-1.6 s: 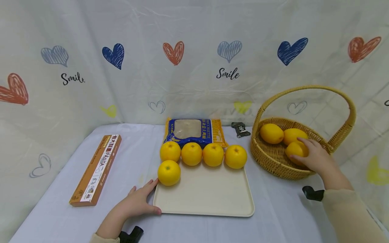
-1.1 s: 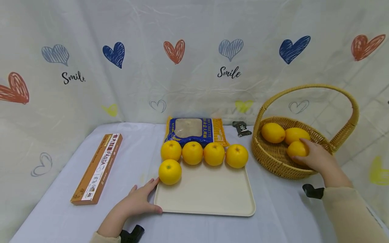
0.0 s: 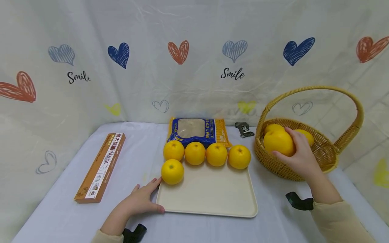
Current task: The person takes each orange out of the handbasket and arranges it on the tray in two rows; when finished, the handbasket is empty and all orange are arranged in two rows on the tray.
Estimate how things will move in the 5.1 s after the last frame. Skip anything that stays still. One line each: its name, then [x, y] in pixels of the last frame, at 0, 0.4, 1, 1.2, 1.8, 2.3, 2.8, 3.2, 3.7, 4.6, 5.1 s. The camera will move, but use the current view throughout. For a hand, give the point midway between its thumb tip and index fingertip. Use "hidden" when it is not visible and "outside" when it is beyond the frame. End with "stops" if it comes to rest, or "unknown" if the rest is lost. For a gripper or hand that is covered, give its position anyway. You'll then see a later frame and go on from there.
orange: [278, 143] [258, 149] [242, 153] [240, 154] [231, 156] [229, 156] [227, 154] [222, 160] [212, 161] [197, 169] [195, 172]
right hand: [285, 139] [263, 147] [247, 149] [244, 153] [236, 155] [232, 154] [232, 154] [225, 159] [215, 161] [203, 169] [202, 173]

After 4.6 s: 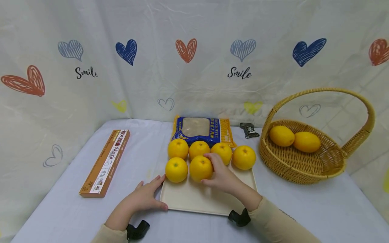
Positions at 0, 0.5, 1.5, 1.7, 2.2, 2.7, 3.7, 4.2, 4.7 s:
right hand: [207, 169] [206, 172] [205, 173] [205, 173] [237, 153] [299, 126] [285, 137] [286, 140] [283, 137]

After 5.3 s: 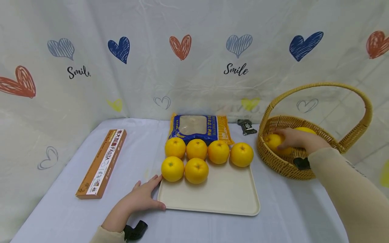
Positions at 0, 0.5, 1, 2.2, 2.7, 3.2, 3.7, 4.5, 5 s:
orange: [277, 143] [281, 135] [283, 132] [228, 159] [222, 171] stops
right hand: [281, 140] [286, 131] [288, 129] [233, 157] [226, 169] [225, 171] [226, 172] [229, 172] [305, 138]

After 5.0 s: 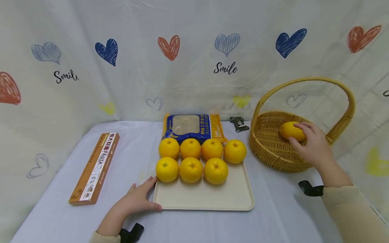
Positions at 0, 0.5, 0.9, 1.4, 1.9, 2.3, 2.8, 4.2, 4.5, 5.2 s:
orange: [293, 132] [293, 132] [293, 135] [293, 137] [293, 138] [295, 130] [281, 136] [261, 150] [258, 153] [252, 158]
right hand: [294, 132] [296, 134] [296, 135] [300, 137] [300, 138] [303, 131] [290, 138] [265, 150] [261, 151] [257, 155]

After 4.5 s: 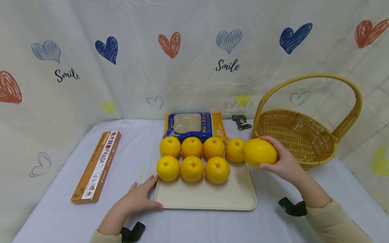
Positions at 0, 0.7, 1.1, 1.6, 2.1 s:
orange: [260, 153] [254, 158] [250, 163] [244, 170] [243, 170]
right hand: [264, 151] [260, 154] [254, 163] [249, 170] [248, 171]

